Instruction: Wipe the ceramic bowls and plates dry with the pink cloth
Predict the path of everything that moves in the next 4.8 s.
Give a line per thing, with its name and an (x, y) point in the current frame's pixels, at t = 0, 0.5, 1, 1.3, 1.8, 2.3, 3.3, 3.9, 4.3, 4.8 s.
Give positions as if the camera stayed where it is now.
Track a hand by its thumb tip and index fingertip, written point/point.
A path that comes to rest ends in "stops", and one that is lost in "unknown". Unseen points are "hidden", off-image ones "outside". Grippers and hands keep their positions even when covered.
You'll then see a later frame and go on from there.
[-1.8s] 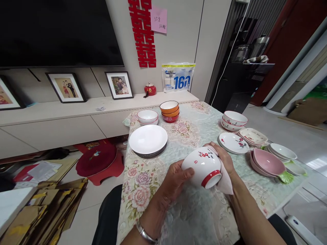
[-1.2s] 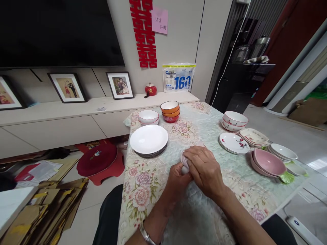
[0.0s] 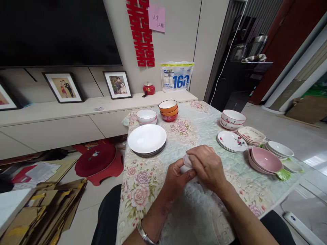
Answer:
white bowl with red flowers: (186, 169) (188, 162) (183, 157) (183, 156) (185, 158) (189, 168) (194, 172) (194, 162) (192, 168) (201, 169)
pink cloth: (188, 161) (200, 169) (196, 155) (189, 157) (191, 157) (192, 157) (198, 158) (196, 155) (194, 153) (209, 153)
left hand: (198, 171)/(193, 170) (185, 160)/(186, 158) (179, 154)/(182, 149) (180, 154)/(182, 150) (186, 159)/(186, 154) (194, 166)/(190, 168) (194, 168)/(192, 170) (184, 160)/(186, 159) (191, 166)/(189, 169) (191, 167)/(190, 171)
right hand: (192, 156)/(187, 155) (198, 149)/(196, 147) (195, 155)/(192, 154) (191, 162)/(189, 165) (192, 156)/(187, 155) (193, 156)/(190, 155) (194, 154)/(192, 156) unknown

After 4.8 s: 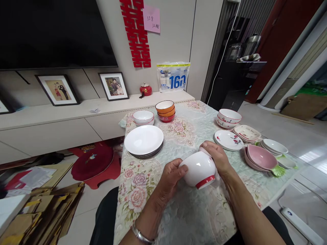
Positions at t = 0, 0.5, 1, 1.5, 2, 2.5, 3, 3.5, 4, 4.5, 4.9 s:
white bowl with red flowers: (198, 169) (179, 167) (189, 162) (187, 162) (180, 158) (179, 155) (192, 162) (193, 161) (190, 160) (193, 159) (197, 160)
pink cloth: (205, 152) (180, 160) (205, 179) (201, 167) (183, 154) (187, 155) (209, 174) (211, 173) (192, 159) (190, 161) (191, 163)
left hand: (188, 167)/(187, 171) (190, 167)/(189, 167) (181, 161)/(183, 159) (183, 162)/(183, 163) (178, 157)/(180, 153) (175, 155)/(177, 148) (200, 177)/(194, 180) (199, 181)/(199, 182) (199, 178)/(176, 151) (201, 181)/(181, 151) (190, 163)/(183, 150)
right hand: (202, 143)/(203, 153) (183, 159)/(180, 155) (201, 141)/(197, 146) (194, 147)/(191, 145) (185, 161)/(180, 160) (189, 159)/(186, 160) (202, 142)/(199, 144) (201, 154)/(198, 156) (196, 150)/(192, 145) (199, 164)/(192, 165) (195, 171)/(188, 174)

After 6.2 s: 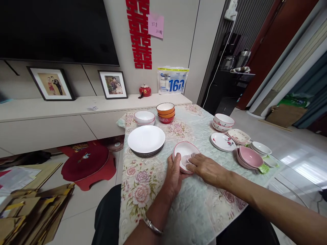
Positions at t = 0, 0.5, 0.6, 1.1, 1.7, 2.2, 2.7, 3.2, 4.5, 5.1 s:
white bowl with red flowers: (186, 157) (185, 157) (187, 155) (187, 155) (185, 154) (181, 154) (182, 153) (183, 152) (228, 113) (224, 116)
pink cloth: (189, 161) (185, 162) (186, 163) (186, 166) (187, 171) (192, 171) (204, 172) (207, 169) stops
left hand: (179, 154)/(179, 153) (178, 153)/(176, 151) (181, 154)/(174, 152) (180, 154)/(176, 151) (181, 154)/(172, 148) (180, 155)/(169, 145) (171, 151)/(172, 146) unknown
right hand: (193, 171)/(188, 173) (191, 171)/(186, 173) (191, 170)/(186, 172) (191, 170)/(186, 172) (187, 171)/(182, 171) (196, 173)/(189, 168) (202, 161)/(196, 153) (185, 163)/(182, 165) (232, 117)/(231, 117) (227, 121)/(226, 121)

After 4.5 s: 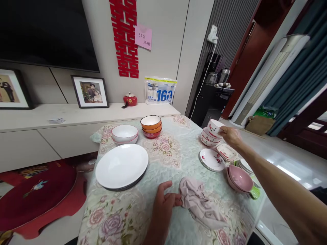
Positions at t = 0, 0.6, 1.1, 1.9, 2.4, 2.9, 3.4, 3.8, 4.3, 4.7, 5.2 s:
pink cloth: (199, 203) (199, 203) (199, 203) (199, 203) (199, 203) (199, 203) (199, 203) (199, 203) (207, 206) (180, 171) (181, 173)
plain white plate: (122, 165) (122, 165) (122, 165) (122, 165) (123, 165) (126, 167) (173, 172) (169, 176) (171, 179) (180, 189) (184, 196)
right hand: (219, 133)/(219, 133) (215, 136)/(214, 136) (216, 137)/(214, 136) (161, 160)/(160, 157) (140, 159)/(144, 159) (148, 159)/(149, 162) (185, 163)/(184, 164) (190, 183)/(188, 181) (205, 201)/(190, 194) (184, 177)/(179, 168) (185, 175)/(180, 171)

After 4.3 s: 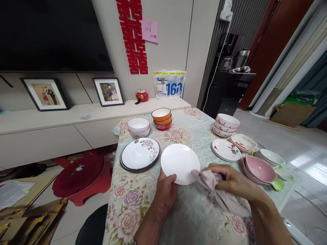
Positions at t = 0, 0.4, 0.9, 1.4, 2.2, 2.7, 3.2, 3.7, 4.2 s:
pink cloth: (217, 191) (190, 159) (192, 160) (192, 158) (199, 161) (176, 174) (174, 172) (200, 169) (181, 167)
plain white plate: (180, 164) (189, 173) (193, 180) (197, 187) (193, 181) (193, 181) (196, 185) (187, 178) (196, 188)
left hand: (178, 176)/(169, 157) (186, 183)/(180, 162) (186, 190)/(184, 164) (187, 195)/(188, 167) (186, 187)/(183, 165) (186, 193)/(184, 168) (186, 195)/(187, 170) (182, 183)/(177, 163) (186, 197)/(187, 171)
right hand: (215, 186)/(200, 179) (195, 165)/(190, 156) (195, 162)/(190, 159) (195, 162)/(192, 163) (201, 160)/(199, 161) (182, 173)/(175, 172) (181, 172)/(176, 172) (199, 160)/(199, 161) (187, 168)/(181, 166)

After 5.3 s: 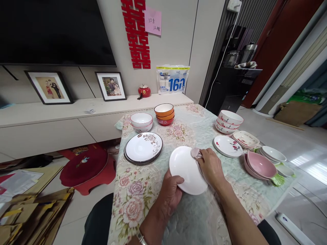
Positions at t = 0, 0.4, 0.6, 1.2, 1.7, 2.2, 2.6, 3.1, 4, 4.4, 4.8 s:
pink cloth: (196, 154) (189, 155) (195, 152) (201, 164) (187, 158) (189, 157) (198, 153) (203, 157) (176, 170) (197, 155) (192, 158)
plain white plate: (189, 170) (197, 179) (197, 179) (196, 180) (191, 173) (195, 178) (200, 183) (198, 175) (204, 182) (201, 182) (195, 175)
left hand: (185, 181)/(180, 158) (188, 189)/(190, 164) (190, 191)/(192, 166) (187, 183)/(186, 163) (185, 186)/(185, 164) (185, 190)/(189, 171) (186, 192)/(187, 161) (188, 179)/(185, 161) (189, 192)/(191, 173) (187, 182)/(186, 162) (185, 187)/(183, 160)
right hand: (199, 156)/(198, 156) (192, 161)/(186, 158) (197, 156)/(193, 153) (199, 156)/(199, 159) (192, 163)/(188, 161) (194, 160)/(191, 160) (199, 157)/(197, 157) (203, 156)/(201, 155) (187, 169)/(179, 165) (202, 158)/(199, 159) (198, 162)/(193, 159)

